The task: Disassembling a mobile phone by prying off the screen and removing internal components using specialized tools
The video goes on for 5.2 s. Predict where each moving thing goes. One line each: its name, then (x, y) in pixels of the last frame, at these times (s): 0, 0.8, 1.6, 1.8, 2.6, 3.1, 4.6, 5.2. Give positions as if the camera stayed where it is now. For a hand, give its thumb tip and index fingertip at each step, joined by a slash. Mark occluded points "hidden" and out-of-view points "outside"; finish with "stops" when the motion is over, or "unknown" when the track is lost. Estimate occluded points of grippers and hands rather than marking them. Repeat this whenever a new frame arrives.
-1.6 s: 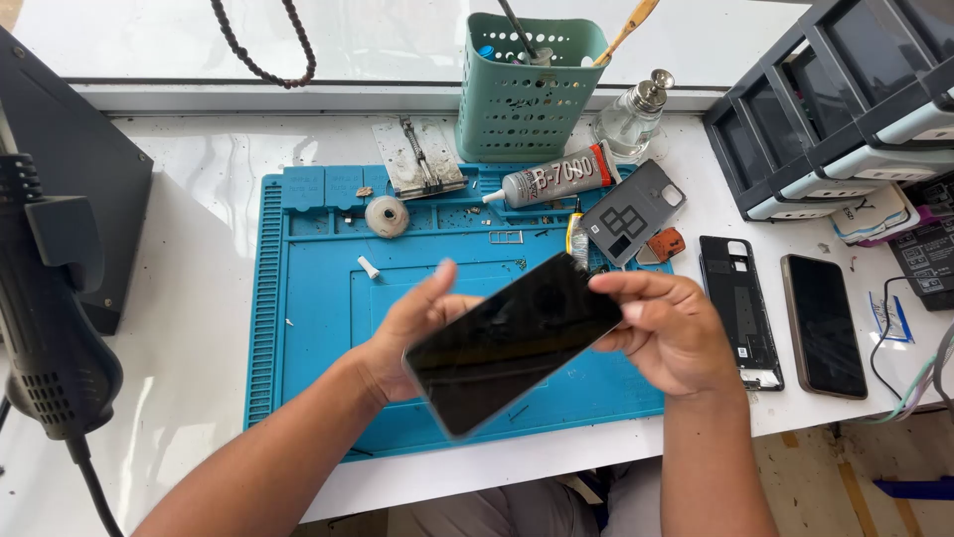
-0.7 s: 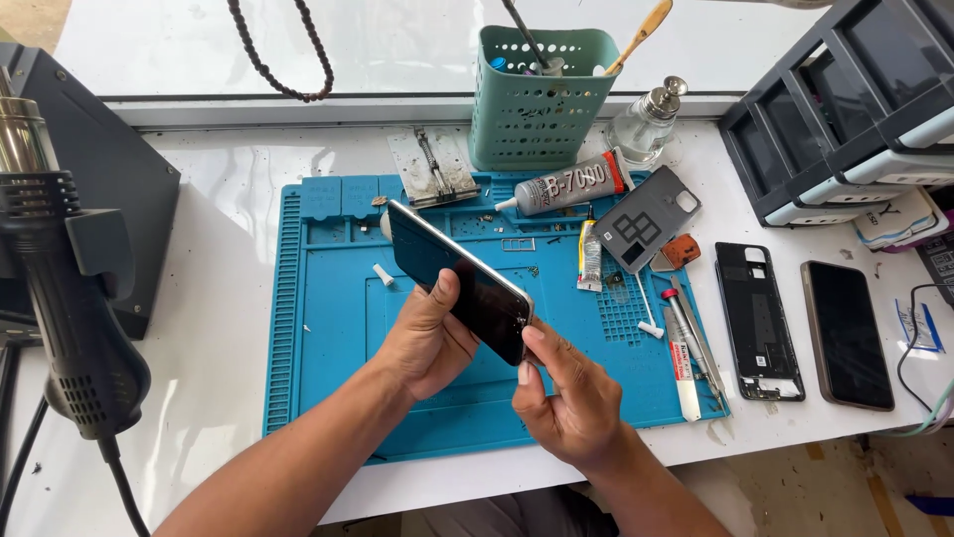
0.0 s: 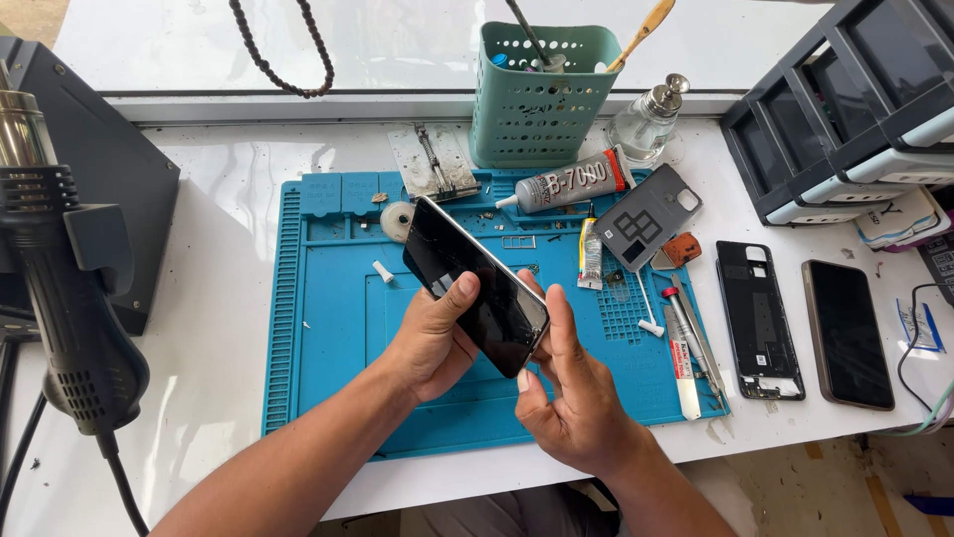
right hand: (527, 375)/(559, 293) (536, 367)/(561, 293) (538, 367)/(559, 296) (540, 362)/(564, 289) (531, 354)/(563, 281) (542, 356)/(571, 286) (553, 351)/(567, 284) (553, 353)/(569, 283)

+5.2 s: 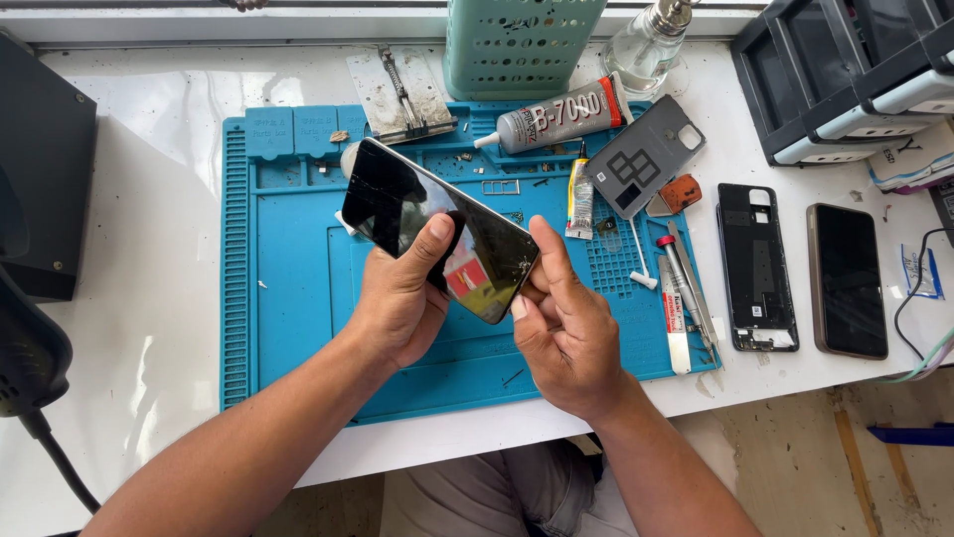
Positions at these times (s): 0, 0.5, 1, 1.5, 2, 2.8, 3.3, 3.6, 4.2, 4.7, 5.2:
right hand: (532, 311)/(550, 233) (524, 313)/(544, 230) (518, 315)/(539, 229) (517, 311)/(539, 222) (524, 312)/(542, 231) (543, 303)/(547, 240) (540, 296)/(543, 236) (538, 293)/(541, 233) (536, 286)/(539, 224) (529, 291)/(538, 224) (528, 291)/(537, 224)

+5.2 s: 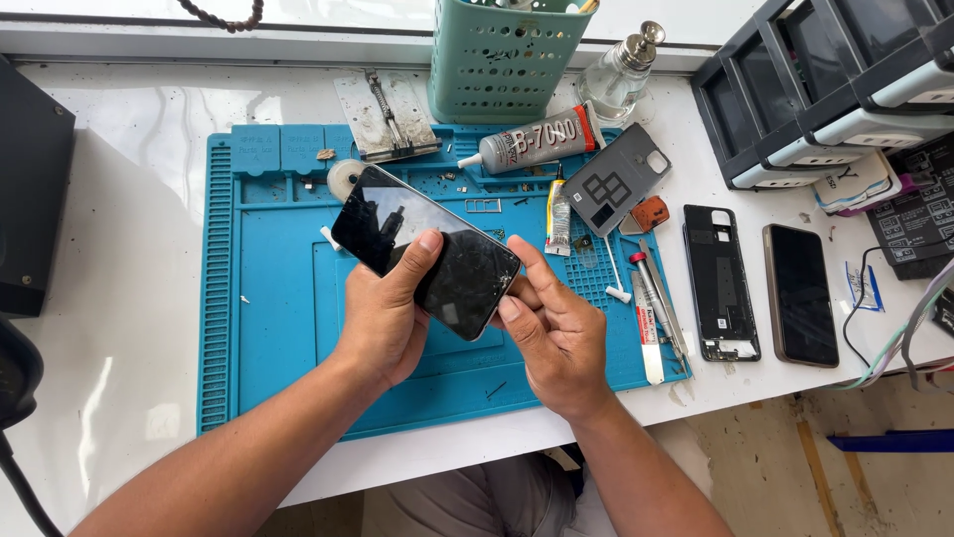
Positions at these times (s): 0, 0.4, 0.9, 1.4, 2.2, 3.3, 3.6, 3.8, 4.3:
smartphone with cracked black screen: (426, 252) (425, 252) (421, 251) (423, 246) (422, 239) (408, 237) (413, 237) (417, 240) (428, 248)
left hand: (439, 231)/(429, 240) (439, 232)/(427, 237) (438, 233)/(424, 234) (445, 229)/(430, 229) (428, 223)/(430, 238) (425, 220)/(415, 239) (430, 230)/(414, 238) (445, 234)/(427, 239) (451, 246)/(436, 241)
right hand: (510, 306)/(518, 242) (511, 305)/(520, 243) (512, 306)/(520, 247) (518, 306)/(520, 254) (492, 335)/(481, 317) (490, 326)/(476, 311) (492, 333)/(478, 319) (492, 337)/(479, 324) (497, 333)/(488, 304)

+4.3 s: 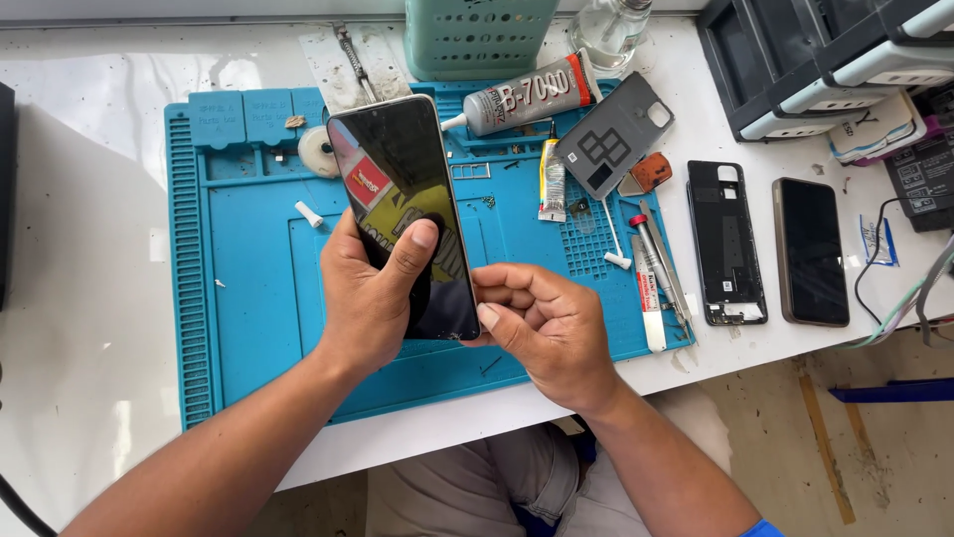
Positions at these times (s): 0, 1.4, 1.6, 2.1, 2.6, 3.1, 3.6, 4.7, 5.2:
smartphone with cracked black screen: (405, 219) (422, 227) (424, 228) (426, 236) (418, 248) (441, 242) (459, 248) (422, 218) (418, 218)
flat metal opening tool with red and white label: (648, 294) (655, 284) (650, 288) (649, 311) (646, 305) (615, 304) (591, 237) (622, 306) (611, 303)
left hand: (430, 215)/(413, 211) (409, 229)/(434, 223) (418, 230)/(429, 188) (420, 226)/(423, 233) (413, 238)/(434, 226) (435, 241)/(463, 215) (464, 237)/(471, 245) (459, 237)/(465, 217) (463, 236)/(468, 203)
right hand: (486, 307)/(476, 277) (654, 319)/(686, 338) (664, 323)/(686, 343) (672, 360)/(698, 371) (683, 346)/(697, 369) (653, 345)/(664, 361) (605, 275)/(609, 295) (550, 275)/(559, 287) (531, 283)/(553, 261)

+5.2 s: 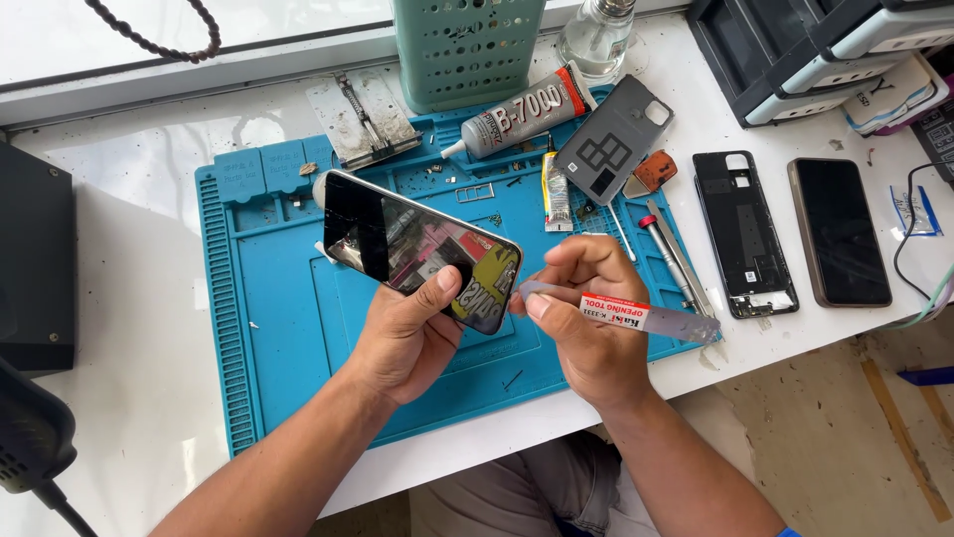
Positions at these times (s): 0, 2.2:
flat metal opening tool with red and white label: (617, 312) (572, 297)
right hand: (533, 301)/(554, 277) (517, 297)/(504, 278)

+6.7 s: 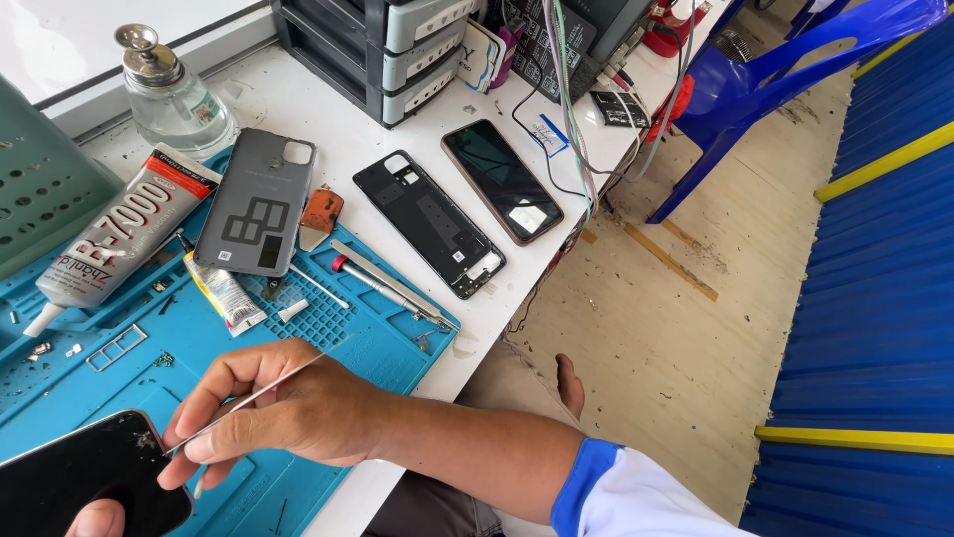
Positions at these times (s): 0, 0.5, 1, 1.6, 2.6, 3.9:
smartphone with cracked black screen: hidden hidden (21, 529) outside outside hidden
flat metal opening tool with red and white label: (246, 400) (259, 378) (272, 378) (274, 406) (279, 402) (273, 410)
right hand: (191, 445)/(186, 438) (186, 424)/(185, 423) (191, 423)/(174, 413) (186, 447)/(191, 424) (184, 442)/(192, 423) (186, 444)/(185, 420)

